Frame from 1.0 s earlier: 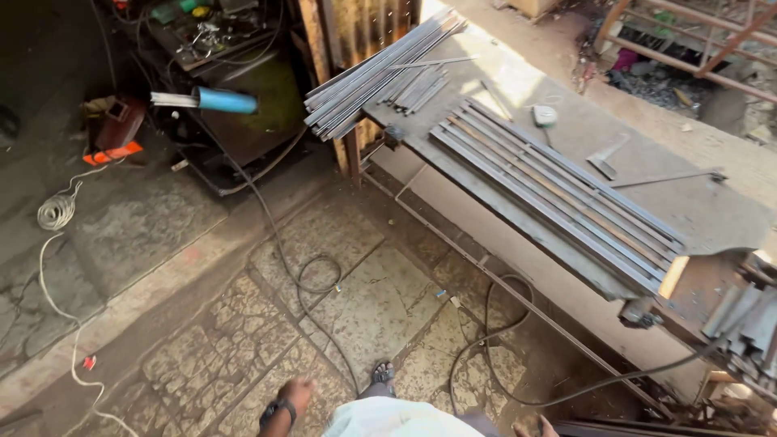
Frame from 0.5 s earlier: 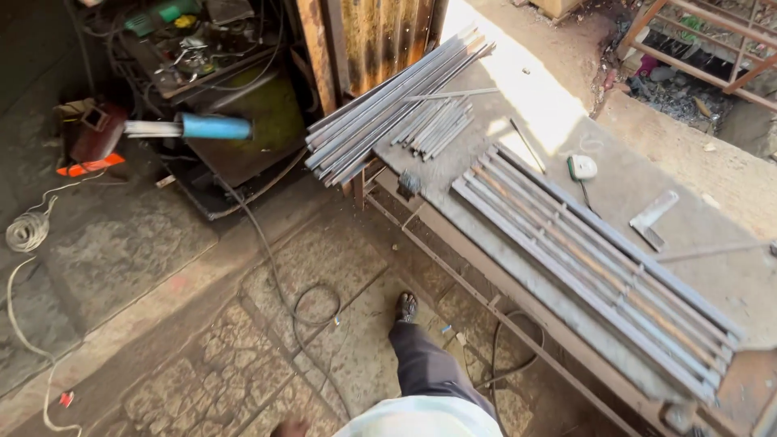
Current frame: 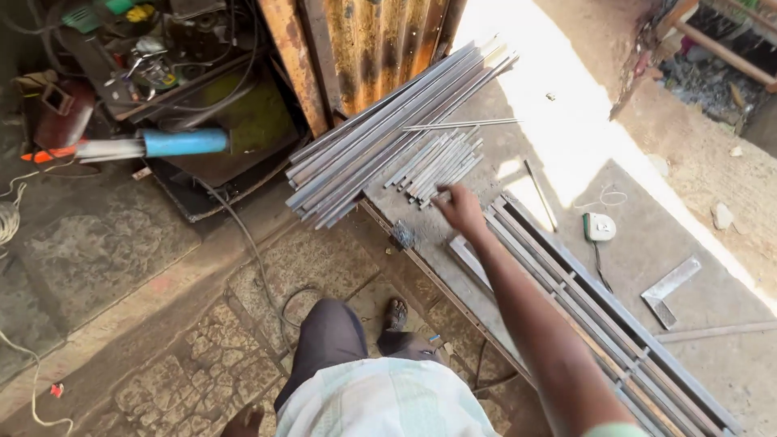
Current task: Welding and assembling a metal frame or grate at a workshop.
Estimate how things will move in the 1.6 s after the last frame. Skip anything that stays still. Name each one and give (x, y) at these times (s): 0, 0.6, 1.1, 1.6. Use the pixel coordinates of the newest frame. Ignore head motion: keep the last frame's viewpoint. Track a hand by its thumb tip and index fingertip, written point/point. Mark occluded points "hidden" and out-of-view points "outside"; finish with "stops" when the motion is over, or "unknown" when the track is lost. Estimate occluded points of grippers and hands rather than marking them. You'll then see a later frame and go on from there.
thin metal rod: (461, 124) (470, 134) (473, 121) (492, 119)
left hand: (266, 416)/(255, 408) (320, 215)/(299, 198) (329, 187)/(317, 179) (334, 193)/(330, 194)
right hand: (432, 199)/(439, 188) (499, 138)/(501, 134) (510, 130)/(519, 127) (423, 190)/(433, 188)

